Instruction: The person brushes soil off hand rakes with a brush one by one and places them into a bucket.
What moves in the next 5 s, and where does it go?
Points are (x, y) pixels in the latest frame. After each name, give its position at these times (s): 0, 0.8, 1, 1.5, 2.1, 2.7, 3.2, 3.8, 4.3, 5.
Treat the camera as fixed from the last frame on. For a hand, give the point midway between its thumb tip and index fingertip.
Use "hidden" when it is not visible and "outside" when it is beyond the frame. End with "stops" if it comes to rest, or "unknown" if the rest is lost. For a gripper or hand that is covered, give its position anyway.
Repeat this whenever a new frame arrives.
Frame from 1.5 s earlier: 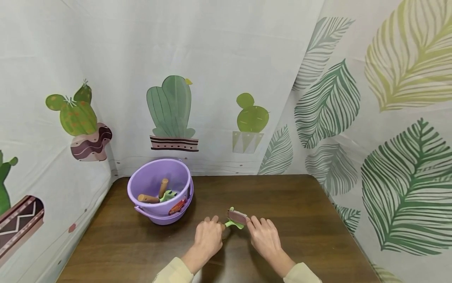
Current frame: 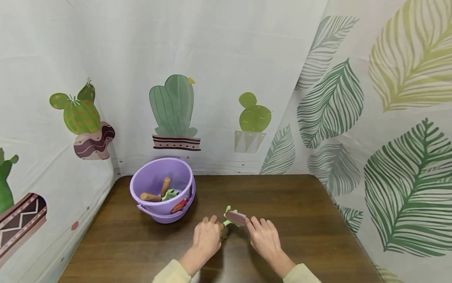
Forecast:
pink brush with white bristles: (240, 219) (241, 214) (241, 213) (246, 206) (252, 204) (253, 204) (252, 205) (245, 210) (239, 217) (247, 213)
right hand: (252, 223) (253, 219) (253, 219) (257, 212) (262, 212) (263, 213) (263, 215) (256, 219) (251, 227) (258, 224)

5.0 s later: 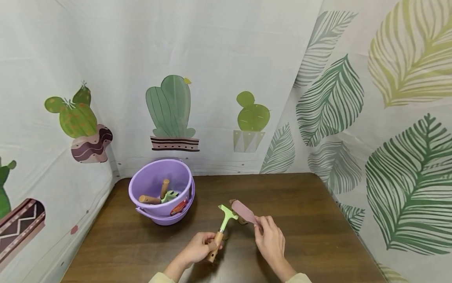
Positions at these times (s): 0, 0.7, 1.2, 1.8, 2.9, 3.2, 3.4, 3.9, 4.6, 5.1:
green hand rake with wooden handle: (222, 230) (218, 225) (217, 226) (216, 230) (213, 226) (212, 226) (212, 227) (215, 230) (217, 231) (220, 232)
pink brush with white bristles: (246, 214) (245, 216) (249, 215) (251, 215) (242, 222) (242, 224) (247, 224) (243, 224) (246, 222) (246, 220)
left hand: (222, 243) (219, 238) (218, 239) (215, 241) (211, 237) (211, 237) (211, 238) (214, 241) (216, 242) (218, 244)
right hand: (258, 224) (255, 227) (260, 226) (263, 225) (254, 233) (255, 234) (258, 233) stops

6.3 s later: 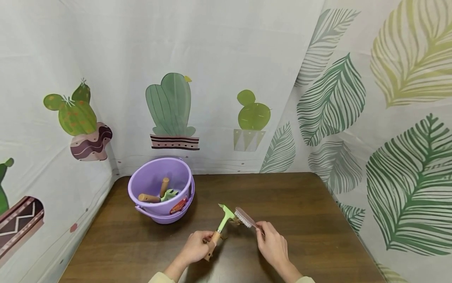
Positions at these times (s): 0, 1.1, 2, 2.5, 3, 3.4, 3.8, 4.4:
green hand rake with wooden handle: (220, 230) (224, 234) (226, 236) (220, 234) (217, 234) (216, 234) (214, 233) (209, 228)
pink brush with white bristles: (248, 220) (247, 225) (253, 222) (254, 223) (253, 223) (258, 222) (261, 223) (266, 224)
left hand: (217, 240) (222, 247) (224, 251) (219, 248) (215, 247) (215, 247) (213, 244) (208, 238)
right hand: (259, 229) (257, 233) (264, 232) (266, 232) (265, 232) (269, 232) (272, 233) (277, 234)

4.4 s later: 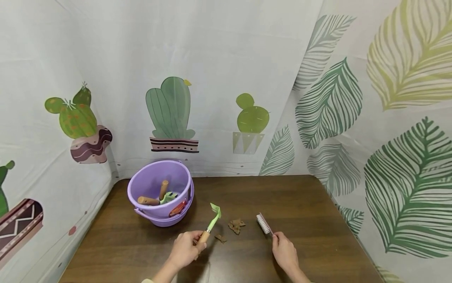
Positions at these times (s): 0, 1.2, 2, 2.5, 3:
green hand rake with wooden handle: (208, 230) (203, 215) (193, 197) (177, 188) hidden
left hand: (207, 240) (200, 226) (188, 206) (172, 196) unknown

